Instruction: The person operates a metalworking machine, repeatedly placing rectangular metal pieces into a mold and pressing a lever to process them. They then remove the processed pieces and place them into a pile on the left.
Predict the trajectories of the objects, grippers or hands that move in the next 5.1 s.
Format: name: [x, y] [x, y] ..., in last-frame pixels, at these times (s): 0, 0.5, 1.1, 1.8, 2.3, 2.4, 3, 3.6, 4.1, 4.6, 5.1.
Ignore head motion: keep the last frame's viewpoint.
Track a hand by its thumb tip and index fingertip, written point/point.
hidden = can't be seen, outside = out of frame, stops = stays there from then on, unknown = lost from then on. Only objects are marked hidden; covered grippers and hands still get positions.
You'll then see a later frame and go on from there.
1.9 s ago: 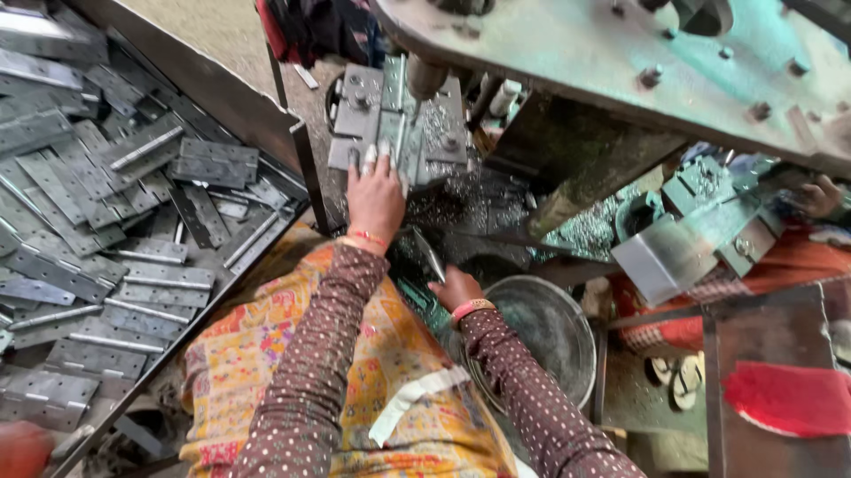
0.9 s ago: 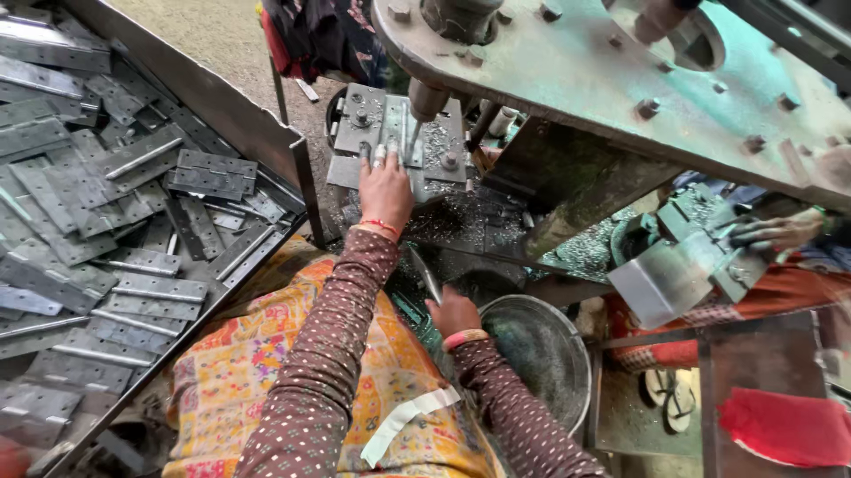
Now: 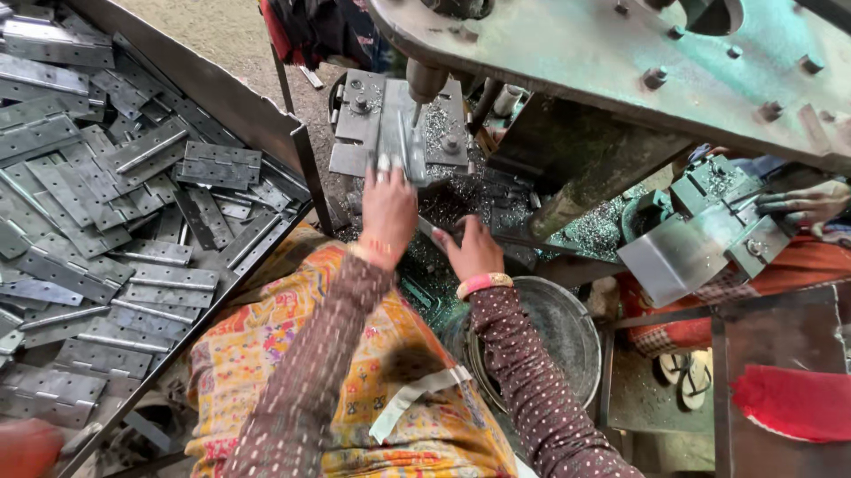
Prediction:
metal machine lever handle: [436, 234] [437, 242] [435, 241] [437, 267] [432, 265] [431, 270] [442, 265] [441, 265] [435, 252] stops
steel hinge: [400, 143] [405, 142] [405, 152] [404, 139] [401, 125] [401, 126] [406, 107] stops
steel hinge: hidden hidden hidden hidden hidden hidden hidden [195, 226] [392, 166] [402, 158] [400, 155]
left hand: [407, 197]/[400, 198] [423, 160]/[419, 150] [402, 171]/[398, 161] [405, 160]/[397, 152] [402, 160]/[400, 155] [401, 173]/[397, 175] [411, 161]/[406, 156] [198, 238]/[178, 240] [394, 204]/[389, 179] [404, 195]/[400, 182] [403, 198]/[399, 183]
right hand: [438, 232]/[464, 225] [457, 227]/[475, 225] [438, 253]/[463, 244] [434, 291]/[452, 285] [433, 289]/[453, 283] [431, 290]/[448, 287] [438, 291]/[457, 290] [440, 291]/[461, 287] [435, 282]/[460, 279] [433, 282]/[457, 278] [437, 275]/[457, 268]

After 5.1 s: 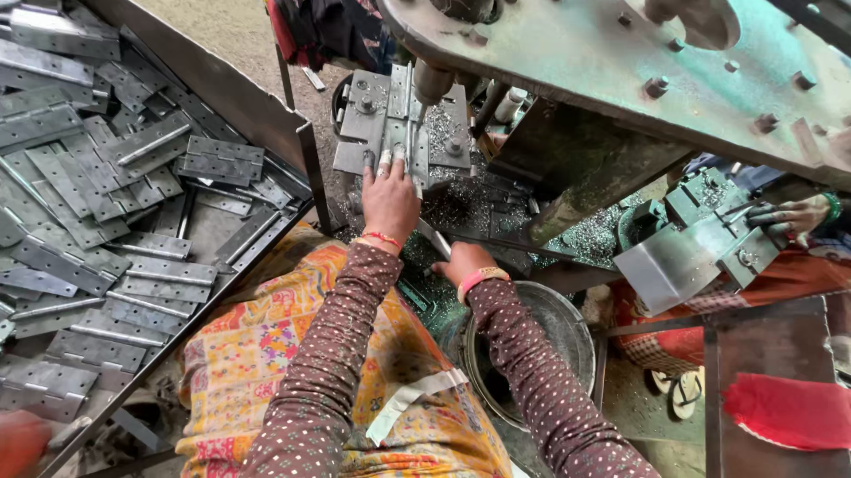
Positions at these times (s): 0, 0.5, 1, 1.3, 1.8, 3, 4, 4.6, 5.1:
metal machine lever handle: [436, 240] [439, 237] [438, 248] [435, 257] [435, 265] [431, 233] [437, 260] [437, 269] [435, 260]
steel hinge: [406, 147] [410, 142] [408, 134] [407, 112] [411, 103] [392, 147] [406, 146] [411, 141] [405, 120]
left hand: [408, 190]/[404, 176] [408, 176]/[405, 168] [407, 168]/[403, 164] [412, 152]/[405, 149] [404, 144]/[403, 149] [410, 172]/[387, 146] [406, 183]/[398, 176] [405, 171]/[401, 161] [410, 164]/[404, 168]
right hand: [438, 269]/[458, 262] [441, 266]/[462, 264] [438, 273]/[460, 267] [431, 283]/[450, 282] [431, 289]/[452, 285] [441, 238]/[459, 249] [435, 283]/[452, 282] [438, 292]/[453, 289] [432, 286]/[449, 281]

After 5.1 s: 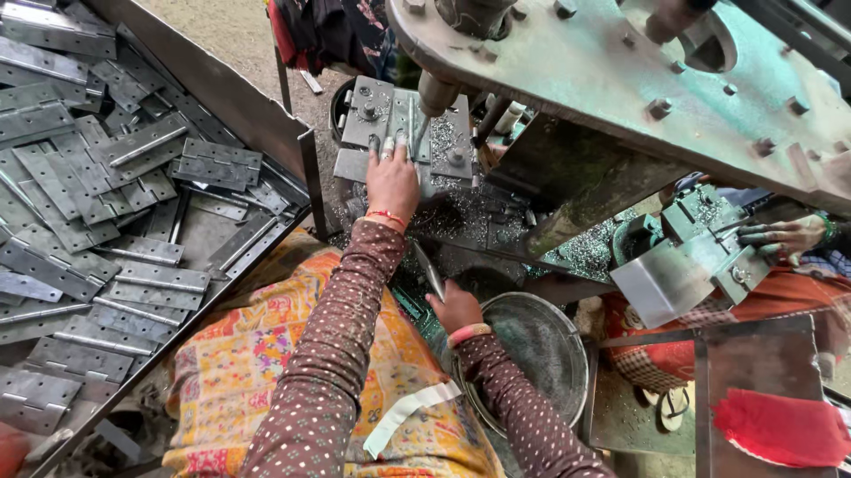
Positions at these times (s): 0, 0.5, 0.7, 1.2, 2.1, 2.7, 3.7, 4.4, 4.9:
metal machine lever handle: [431, 271] [434, 277] [438, 275] [444, 274] [433, 260] [432, 267] [436, 254] [430, 280] [439, 256]
steel hinge: [408, 130] [414, 113] [415, 113] [411, 118] [411, 118] [411, 118] hidden hidden hidden
steel hinge: [218, 163] [218, 163] [218, 163] [220, 171] [336, 150] [411, 161] [415, 138] [415, 119] [411, 183]
left hand: [412, 174]/[405, 177] [412, 153]/[408, 159] [408, 169]/[408, 168] [213, 177]/[220, 153] [339, 161]/[323, 134] [407, 184]/[403, 173] [416, 172]/[407, 168] [405, 156]/[403, 155] [410, 222]/[406, 203]
right hand: [427, 296]/[444, 292] [432, 296]/[451, 293] [433, 302]/[450, 299] [439, 298]/[462, 301] [433, 289]/[458, 283] [432, 297]/[452, 293] [437, 289]/[456, 284] [429, 305]/[448, 303] [450, 242]/[475, 238]

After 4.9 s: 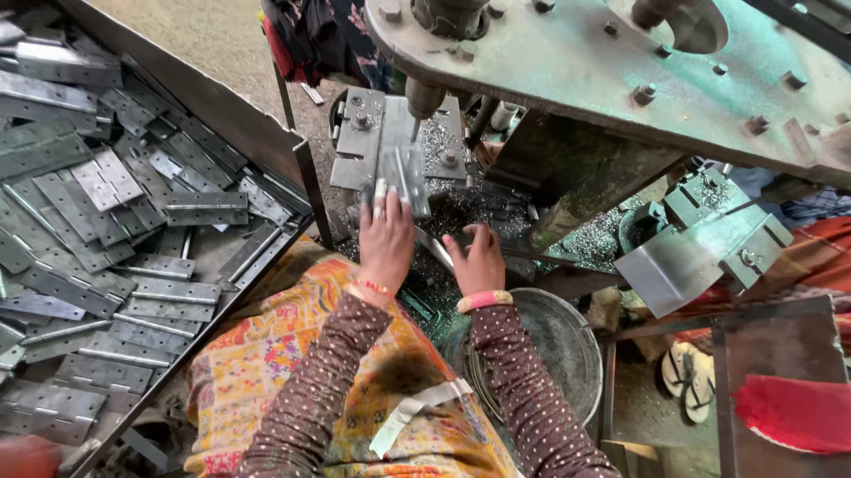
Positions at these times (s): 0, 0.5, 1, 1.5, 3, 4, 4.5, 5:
metal machine lever handle: [436, 250] [437, 249] [434, 252] [441, 257] [435, 274] [446, 273] [443, 272] [435, 261]
steel hinge: [402, 179] [388, 164] [400, 170] [405, 161] [404, 131] [400, 115] stops
steel hinge: [206, 208] [206, 208] [206, 208] [206, 208] [206, 208] [201, 219] [211, 238] [349, 172]
left hand: [405, 218]/[400, 200] [415, 180]/[410, 158] [402, 188]/[392, 181] [403, 182]/[398, 177] [408, 168]/[400, 165] [231, 216]/[228, 183] [207, 248]/[203, 248] [373, 196]/[359, 169]
right hand: [446, 235]/[471, 229] [454, 238]/[474, 234] [431, 264]/[458, 249] [444, 296]/[471, 281] [436, 299]/[453, 291] [448, 299]/[469, 292] [445, 298]/[465, 292] [435, 290]/[458, 285]

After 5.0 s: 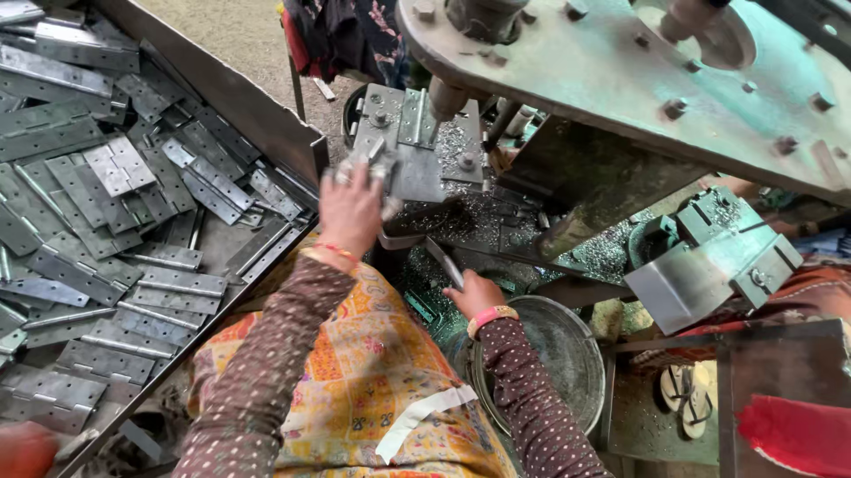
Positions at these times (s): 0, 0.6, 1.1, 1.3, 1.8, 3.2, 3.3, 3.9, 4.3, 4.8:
metal machine lever handle: [445, 263] [452, 254] [449, 255] [447, 280] [447, 277] [444, 256] [443, 255] [445, 252] [441, 257] [445, 272]
steel hinge: [372, 170] [426, 164] [421, 154] [422, 149] [426, 138] [420, 129] [418, 155] [404, 174] [413, 172] [422, 165]
left hand: [392, 195]/[380, 167] [426, 181]/[421, 168] [420, 182]/[414, 168] [420, 175]/[414, 164] [424, 170]/[421, 165] [416, 166]/[411, 177] [419, 204]/[413, 204] [431, 175]/[431, 157] [419, 200]/[408, 183] [414, 196]/[411, 182]

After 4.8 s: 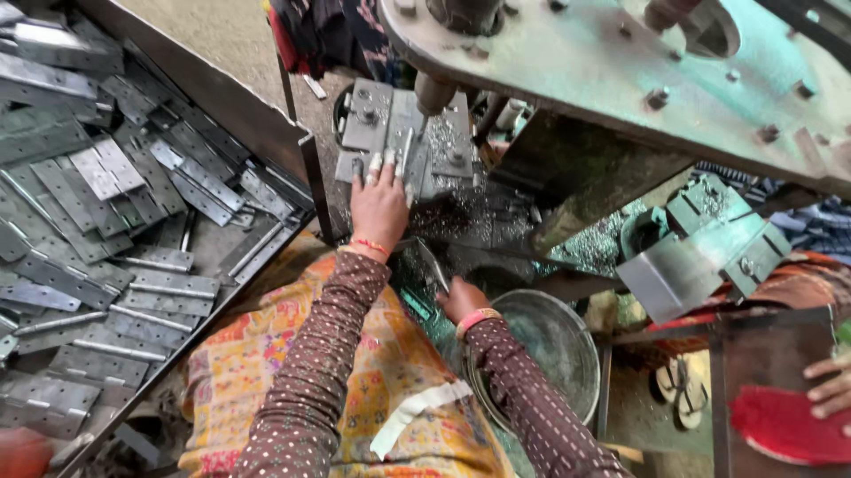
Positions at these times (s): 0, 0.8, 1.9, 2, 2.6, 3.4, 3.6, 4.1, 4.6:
metal machine lever handle: [435, 267] [431, 263] [440, 268] [439, 270] [443, 266] [439, 252] [437, 273] [437, 256] [438, 246]
steel hinge: [406, 159] [402, 130] [404, 109] [404, 109] [404, 109] [404, 109] [404, 109] [404, 109] hidden
shiny steel hinge: [106, 169] [106, 169] [106, 169] [106, 169] [175, 181] [404, 166] [406, 161] [405, 139] [408, 134]
left hand: [398, 191]/[395, 177] [402, 167]/[400, 161] [212, 204]/[179, 178] [173, 204]/[128, 175] [147, 197]/[113, 181] [409, 202]/[402, 193] [406, 196]/[399, 193] [405, 174]/[396, 160] [405, 175]/[399, 173]
right hand: [437, 293]/[454, 288] [432, 291]/[449, 286] [441, 294]/[463, 290] [440, 296]/[463, 293] [443, 293]/[466, 291] [439, 281]/[461, 274] [438, 298]/[456, 297] [439, 287]/[460, 284] [445, 275]/[462, 271]

